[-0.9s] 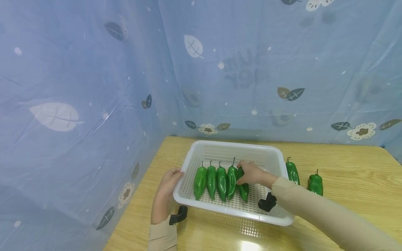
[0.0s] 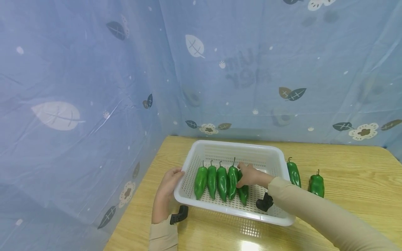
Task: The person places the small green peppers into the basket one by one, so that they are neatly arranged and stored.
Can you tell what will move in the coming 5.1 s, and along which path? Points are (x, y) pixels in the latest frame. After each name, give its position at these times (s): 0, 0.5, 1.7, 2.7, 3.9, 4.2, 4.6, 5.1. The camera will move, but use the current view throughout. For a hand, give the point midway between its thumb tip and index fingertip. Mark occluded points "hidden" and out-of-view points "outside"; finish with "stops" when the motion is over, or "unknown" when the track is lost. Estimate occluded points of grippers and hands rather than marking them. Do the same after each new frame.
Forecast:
right hand: (238, 177) (246, 166) (311, 158) (328, 178) (323, 179) (320, 179) (316, 178) (314, 179)

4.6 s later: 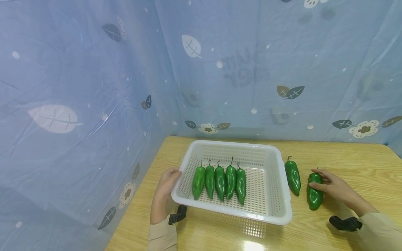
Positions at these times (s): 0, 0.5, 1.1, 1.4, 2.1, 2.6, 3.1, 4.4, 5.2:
green pepper: (315, 191) (313, 191) (313, 191) (315, 191) (318, 182) (314, 174) (307, 170) (264, 165) (249, 176)
right hand: (314, 177) (312, 178) (311, 178) (313, 177) (315, 169) (312, 159) (305, 155) (259, 151) (243, 163)

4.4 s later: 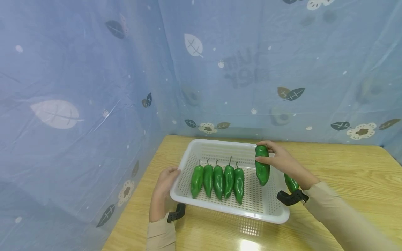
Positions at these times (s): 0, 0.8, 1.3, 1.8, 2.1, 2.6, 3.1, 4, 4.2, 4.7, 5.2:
green pepper: (263, 165) (247, 175) (249, 181) (249, 184) (250, 185) (250, 186) stops
right hand: (258, 151) (242, 162) (243, 170) (244, 175) (244, 176) (245, 177) (244, 177) (244, 172) (245, 168) (246, 160) (268, 147)

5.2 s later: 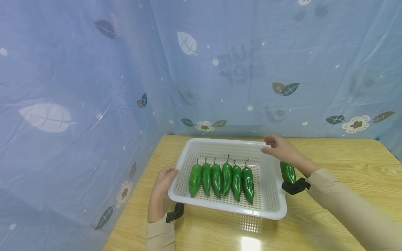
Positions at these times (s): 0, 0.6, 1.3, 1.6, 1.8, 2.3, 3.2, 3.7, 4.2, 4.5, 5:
green pepper: (288, 174) (288, 174) (288, 174) (288, 173) (288, 174) (288, 174) (290, 164) (291, 158) (282, 157) (267, 163) (260, 177)
right hand: (265, 144) (285, 148) (283, 160) (283, 162) (282, 163) (284, 163) (284, 150) (284, 144) (277, 141) (263, 146) (256, 162)

